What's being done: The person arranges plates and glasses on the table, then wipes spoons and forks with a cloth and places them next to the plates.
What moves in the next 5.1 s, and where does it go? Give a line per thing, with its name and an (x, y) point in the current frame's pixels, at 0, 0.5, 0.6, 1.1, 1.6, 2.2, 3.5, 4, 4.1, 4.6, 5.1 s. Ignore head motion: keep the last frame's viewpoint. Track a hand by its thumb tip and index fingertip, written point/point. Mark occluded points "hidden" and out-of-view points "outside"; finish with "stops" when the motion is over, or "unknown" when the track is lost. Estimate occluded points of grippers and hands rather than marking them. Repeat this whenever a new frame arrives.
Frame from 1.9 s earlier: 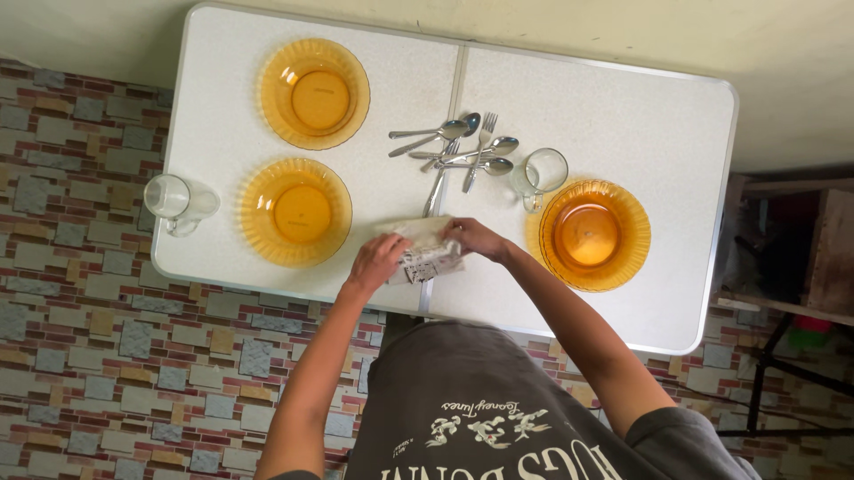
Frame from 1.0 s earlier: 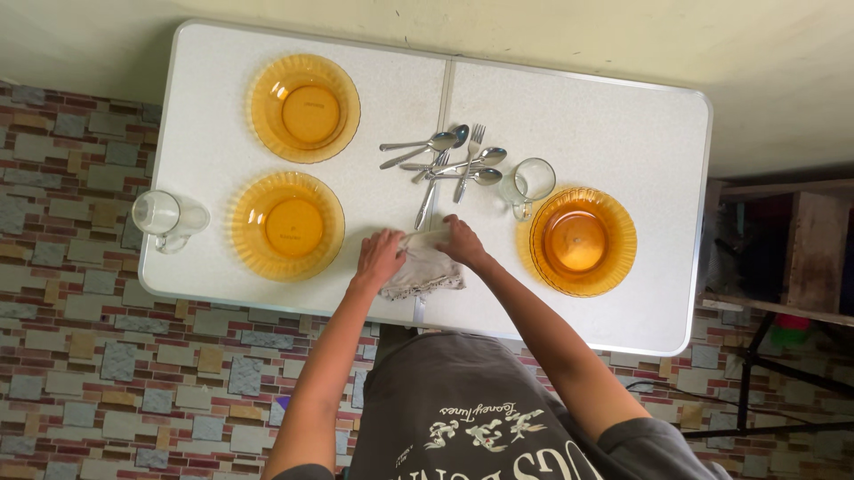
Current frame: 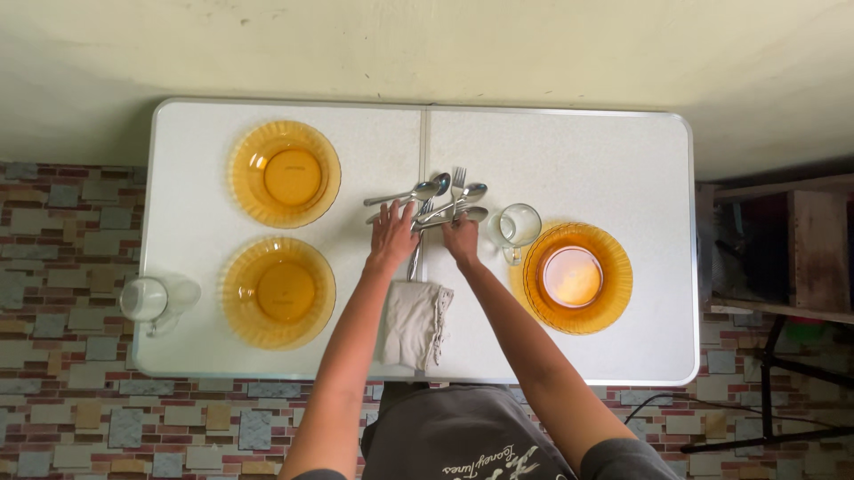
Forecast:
bunch of spoons and forks: (434, 204) (423, 187) (418, 184) (414, 185) (409, 191) stops
short clear glass mug: (516, 227) (516, 227) (516, 227) (516, 227) (507, 208) (469, 199) (483, 205) stops
pale amber glass plate: (576, 277) (576, 277) (576, 277) (576, 277) (576, 277) (576, 277) (557, 275) (554, 280) (559, 281) (549, 284) (567, 285)
left hand: (416, 235)/(409, 201) (415, 220)/(397, 193) (410, 223)/(392, 191) (440, 218)/(440, 200) (505, 234)/(489, 187) (468, 221)/(448, 181) (520, 258)/(522, 232) (520, 259)/(505, 235) (522, 259)/(508, 236) (514, 251)/(505, 237) (521, 252)/(511, 248)
right hand: (444, 221)/(454, 219) (422, 213)/(434, 192) (419, 210)/(430, 190) (453, 243)/(445, 225) (544, 252)/(536, 253) (559, 254)/(550, 253) (590, 306)/(589, 305) (587, 258)/(588, 244) (592, 255)/(593, 243) (587, 267)/(599, 263) (617, 260)/(613, 256)

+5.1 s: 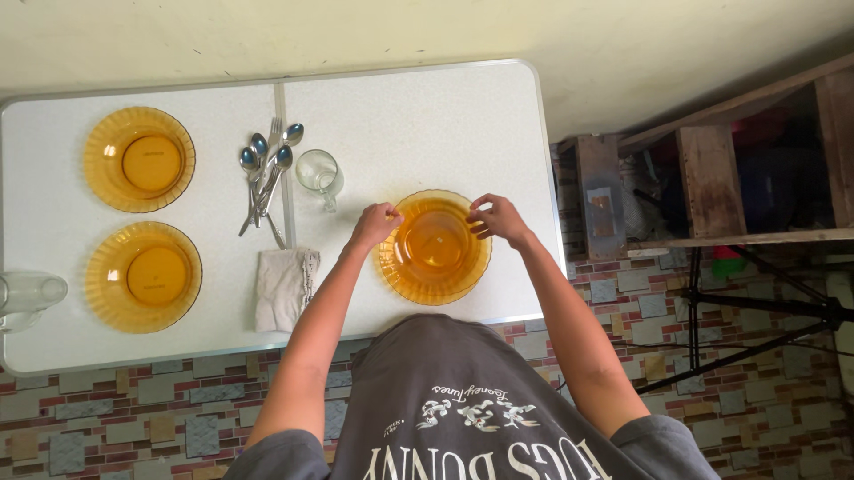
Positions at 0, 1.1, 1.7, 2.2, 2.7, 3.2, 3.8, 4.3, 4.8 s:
pale amber glass plate: (435, 243) (436, 133) (422, 132) stops
left hand: (400, 220)/(392, 218) (384, 161)/(382, 149) (378, 164)/(372, 145) (378, 164)/(371, 143) (378, 165)/(371, 151) (377, 163)/(369, 153) (374, 170)/(369, 156) stops
right hand: (473, 211)/(472, 208) (484, 135)/(482, 120) (472, 142)/(471, 131) (475, 144)/(473, 132) (474, 144)/(475, 134) (472, 148)/(474, 144) (470, 152)/(470, 147) stops

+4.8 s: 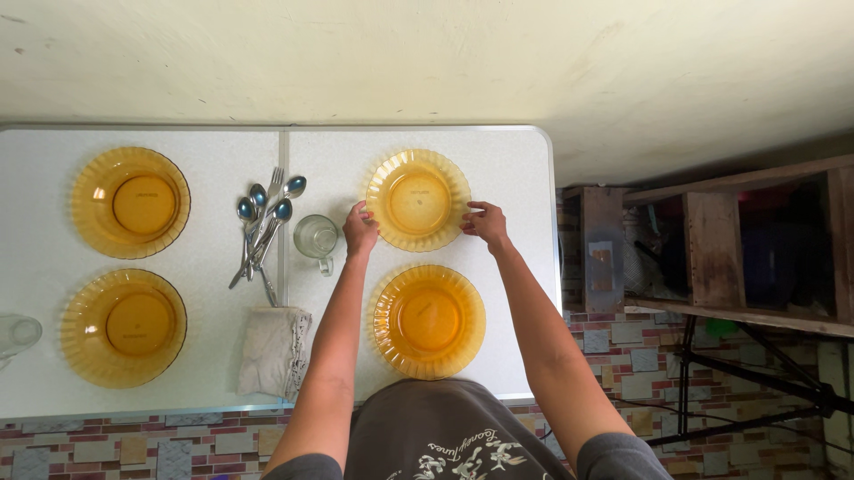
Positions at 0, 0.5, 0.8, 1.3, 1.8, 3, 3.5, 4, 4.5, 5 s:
deep amber glass plate: (428, 320) (428, 320) (428, 320) (419, 307) (426, 336) (419, 308) stops
left hand: (373, 221)/(365, 201) (377, 223)/(356, 203) (383, 243)/(380, 238) (381, 280)/(373, 275) (421, 293)/(421, 267) (376, 287)/(376, 280) (371, 291)/(370, 283) (369, 292)/(370, 284) (366, 297)/(365, 288) (366, 288)/(365, 276)
right hand: (468, 215)/(469, 205) (474, 228)/(475, 221) (465, 265)/(466, 267) (471, 291)/(463, 285) (460, 288)/(444, 281) (462, 288)/(459, 284) (461, 286)/(458, 282) (461, 288)/(457, 282) (466, 287)/(462, 281) (466, 281)/(464, 275)

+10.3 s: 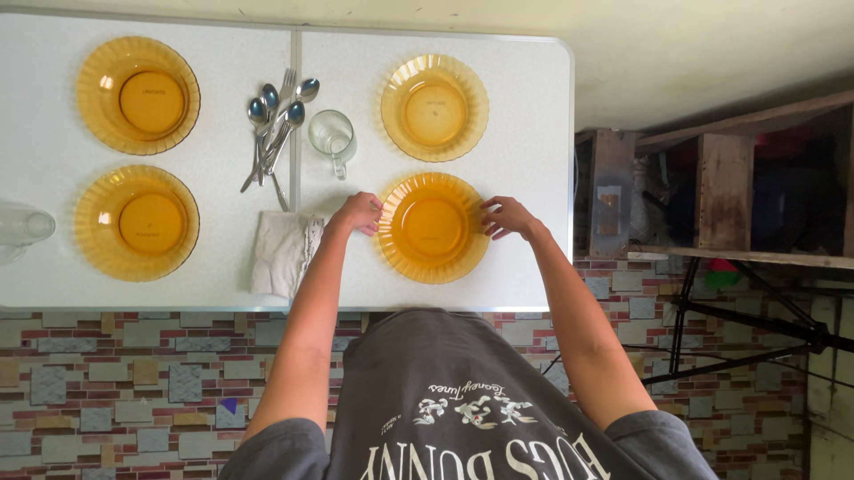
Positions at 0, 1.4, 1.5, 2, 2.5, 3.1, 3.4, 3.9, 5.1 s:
beige fringed cloth: (286, 252) (286, 252) (286, 252) (286, 252) (286, 252) (286, 252) (308, 259) (277, 240) (238, 244)
short clear glass mug: (332, 135) (332, 135) (332, 135) (332, 135) (332, 135) (332, 135) (332, 135) (347, 139) (329, 227)
left hand: (380, 213)/(381, 208) (395, 152)/(384, 136) (395, 158)/(388, 147) (390, 207)/(393, 199) (389, 208)/(391, 200) (334, 203)/(331, 204) (313, 241)/(291, 215) (253, 225)/(247, 204) (337, 250)/(328, 204)
right hand: (488, 217)/(483, 208) (485, 142)/(488, 145) (480, 159)/(481, 163) (483, 198)/(479, 195) (484, 198)/(481, 196) (414, 176)/(413, 149) (376, 168)/(376, 122) (363, 170)/(370, 123) (346, 249)/(353, 204)

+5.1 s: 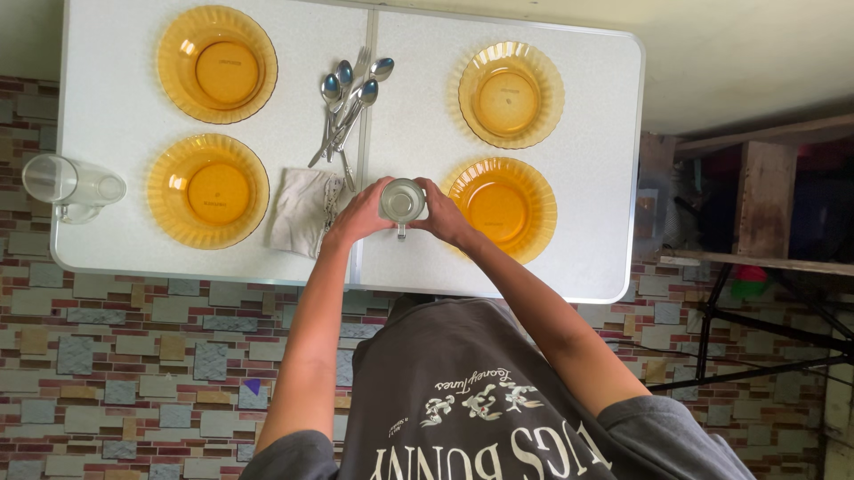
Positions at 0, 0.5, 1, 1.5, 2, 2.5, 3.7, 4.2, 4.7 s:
beige fringed cloth: (306, 211) (306, 211) (306, 211) (306, 211) (306, 211) (306, 211) (312, 222) (326, 218) (326, 218)
bunch of spoons and forks: (348, 107) (348, 107) (348, 107) (348, 107) (348, 107) (348, 107) (348, 107) (364, 113) (366, 109)
left hand: (400, 228)/(395, 181) (400, 230)/(394, 180) (377, 227)/(387, 178) (358, 225)/(366, 201) (323, 206)/(333, 191) (351, 208)/(360, 189) (333, 198)/(340, 186) (326, 208)/(323, 178) (327, 198)/(333, 179)
right hand: (406, 228)/(416, 182) (407, 231)/(416, 185) (428, 224)/(427, 174) (442, 202)/(439, 173) (408, 180)/(402, 151) (397, 224)/(398, 171) (350, 184)/(356, 160) (356, 144)/(364, 150) (346, 150)/(363, 155)

